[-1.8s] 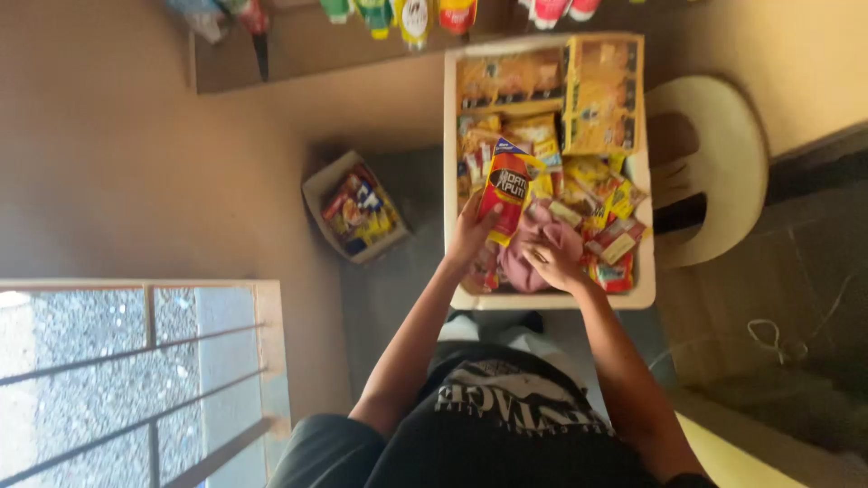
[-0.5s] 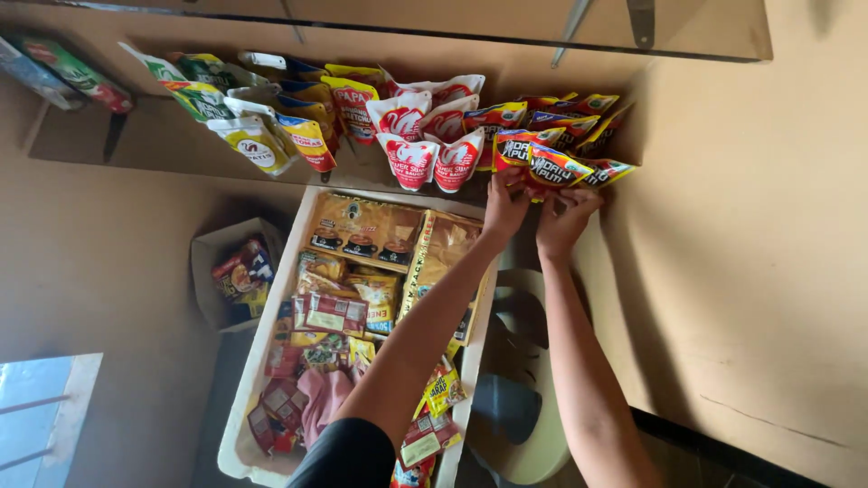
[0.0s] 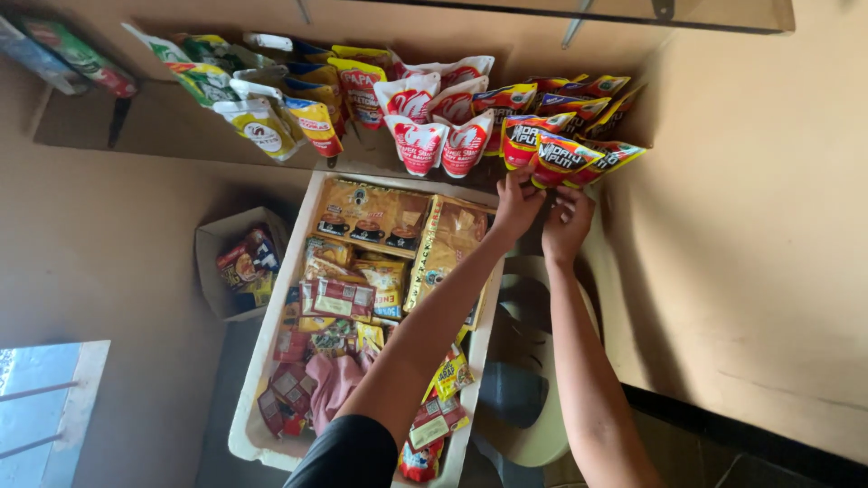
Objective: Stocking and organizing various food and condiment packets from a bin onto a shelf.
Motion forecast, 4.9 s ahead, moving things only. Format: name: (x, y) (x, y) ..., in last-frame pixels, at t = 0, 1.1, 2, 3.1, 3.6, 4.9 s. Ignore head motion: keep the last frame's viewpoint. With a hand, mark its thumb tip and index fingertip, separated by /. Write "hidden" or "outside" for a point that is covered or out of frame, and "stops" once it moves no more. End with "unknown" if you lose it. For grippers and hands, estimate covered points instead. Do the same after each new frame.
yellow Mang Tomas sauce pouch: hidden (268, 378) (302, 366) (338, 346) (322, 385) (306, 372)
pink cloth: (334, 384) (334, 384) (331, 411) (341, 401) (366, 389) (401, 364)
left hand: (543, 193)/(527, 166) (274, 402)/(267, 376) (301, 381)/(315, 364) (314, 346)/(347, 359) (299, 350)/(338, 351) (297, 382)/(317, 374)
right hand: (557, 203)/(563, 189) (263, 387)/(263, 354) (317, 415)/(315, 398) (290, 435)/(278, 423) (304, 362)/(297, 354) (378, 351)/(388, 340)

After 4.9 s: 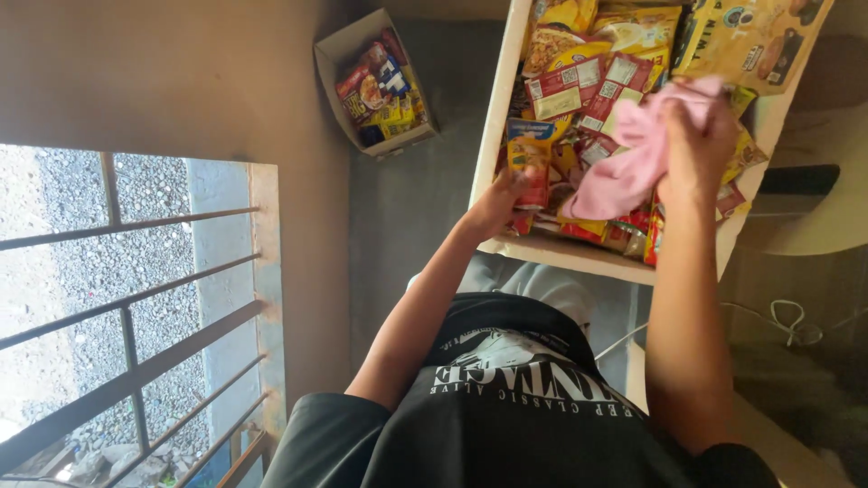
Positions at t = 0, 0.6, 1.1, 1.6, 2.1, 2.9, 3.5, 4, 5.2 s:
yellow Mang Tomas sauce pouch: (530, 161) (556, 156) (581, 151) (548, 162) (532, 164) outside outside outside hidden
pink cloth: (637, 152) (579, 180) (570, 199) (597, 186) (566, 205) (564, 183) stops
left hand: (530, 168)/(534, 169) (500, 161)/(545, 171) (545, 167)/(564, 147) (556, 193)/(555, 181) (498, 170)/(543, 175) outside outside outside (506, 123)/(509, 106)
right hand: (673, 104)/(686, 90) (519, 179)/(522, 147) (576, 189)/(571, 181) (604, 171)/(617, 164) (528, 229)/(523, 201) outside outside outside (572, 146)/(570, 132)

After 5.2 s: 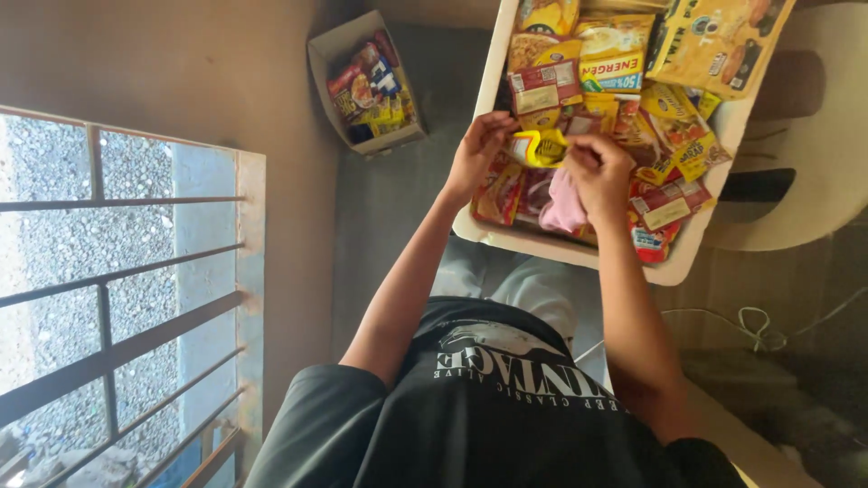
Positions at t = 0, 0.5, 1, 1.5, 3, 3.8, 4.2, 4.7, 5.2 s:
red Datu Puti soy sauce pouch: (538, 148) (524, 166) (510, 211) (525, 166) (542, 138) (525, 153) (530, 173) (522, 151) (575, 137)
pink cloth: (564, 203) (567, 204) (535, 162) (547, 196) (577, 198) (538, 186) (557, 128) (554, 149) (559, 213)
left hand: (502, 133)/(506, 116) (522, 141)/(541, 143) (504, 145)/(526, 146) (505, 136)/(528, 141) (534, 114)/(552, 114) (497, 134)/(530, 137) (506, 124)/(543, 129) (503, 126)/(537, 130) (543, 147)/(540, 101)
right hand: (568, 159)/(566, 144) (568, 175)/(575, 155) (511, 163)/(517, 134) (536, 217)/(524, 197) (571, 170)/(585, 172) (540, 221)/(522, 205) (551, 165)/(546, 138) (507, 213)/(539, 160) (550, 175)/(560, 153)

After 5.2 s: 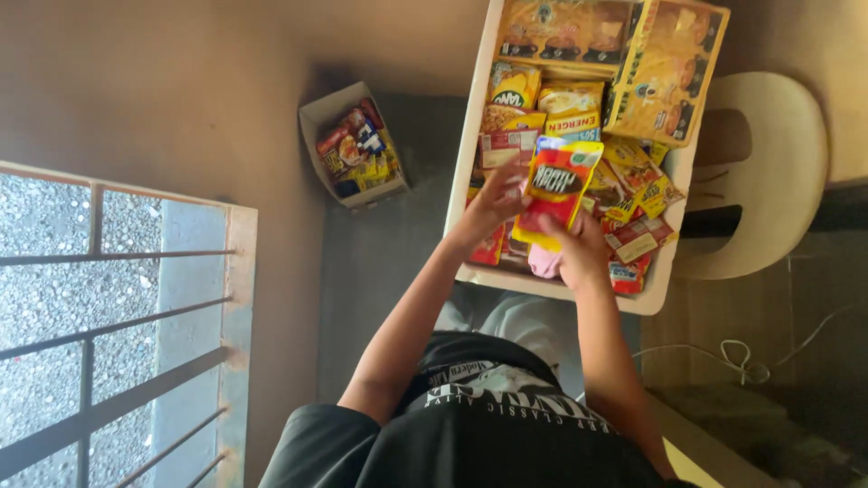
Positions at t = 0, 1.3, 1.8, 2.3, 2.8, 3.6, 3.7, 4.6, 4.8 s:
red Datu Puti soy sauce pouch: (555, 191) (510, 180) (798, 25) outside outside outside outside outside outside
pink cloth: (545, 259) (551, 219) (568, 185) stops
left hand: (527, 201)/(522, 161) (508, 197)/(505, 192) (660, 107)/(656, 61) (721, 11)/outside outside (700, 2)/outside (701, 3)/outside (708, 3)/outside outside
right hand: (535, 225)/(543, 205) (549, 236)/(541, 224) (749, 51)/(744, 47) outside outside outside outside outside outside

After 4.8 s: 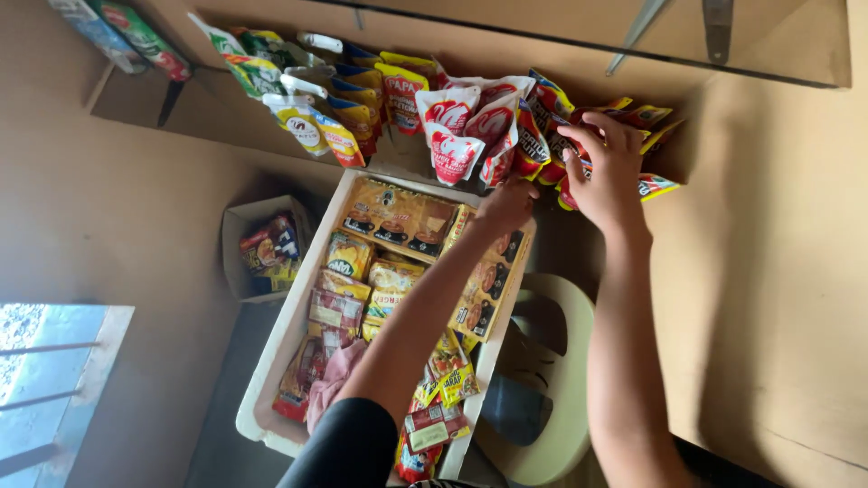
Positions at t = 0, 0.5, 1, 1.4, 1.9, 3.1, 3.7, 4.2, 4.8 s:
pink cloth: (335, 384) (335, 384) (335, 384) (335, 384) (335, 384) (349, 416) (350, 413) (340, 415) (353, 410)
left hand: (529, 203)/(535, 196) (499, 206)/(512, 198) (314, 334)/(331, 319) (284, 349)/(288, 334) (280, 349)/(283, 334) (371, 331)/(394, 348) (366, 332)/(391, 345) (358, 328)/(386, 344) (345, 315)/(380, 335)
right hand: (567, 156)/(562, 133) (527, 232)/(523, 211) (382, 349)/(381, 332) (316, 375)/(312, 348) (299, 405)/(318, 378) (346, 356)/(346, 350) (352, 366)/(345, 359) (336, 361)/(335, 358) (321, 391)/(318, 387)

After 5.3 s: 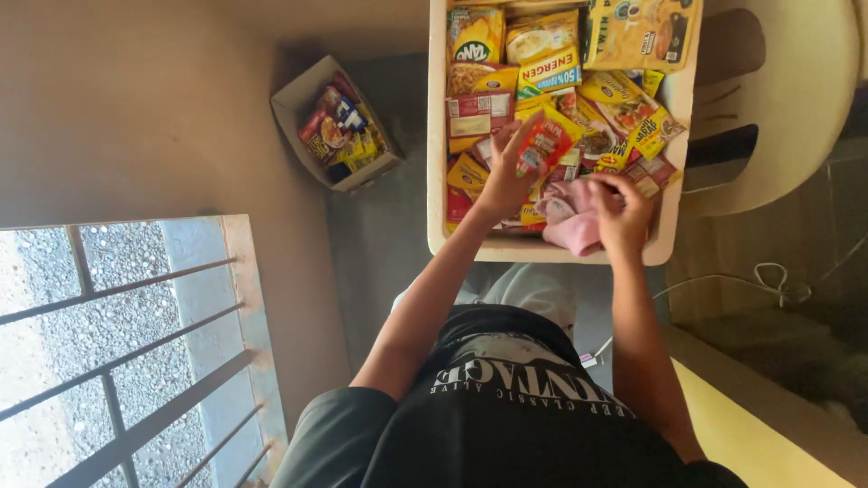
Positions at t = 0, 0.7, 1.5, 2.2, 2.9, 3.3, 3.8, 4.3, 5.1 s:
Papa banana ketchup pouch: (542, 149) (522, 158) (538, 165) (530, 192) (533, 173) (518, 199) (511, 128) outside outside
pink cloth: (575, 216) (544, 216) (553, 210) (569, 214) (557, 213) (554, 218) (566, 182) stops
left hand: (542, 171)/(532, 119) (507, 203)/(500, 154) (504, 194)/(496, 156) (525, 242)/(506, 184) (500, 213)/(499, 187) (508, 232)/(504, 199) (495, 175)/(507, 161) outside outside
right hand: (592, 185)/(594, 178) (529, 160)/(523, 160) (511, 209)/(501, 200) (558, 154)/(552, 151) (508, 207)/(504, 200) (521, 189)/(519, 182) (559, 122)/(559, 107) outside outside

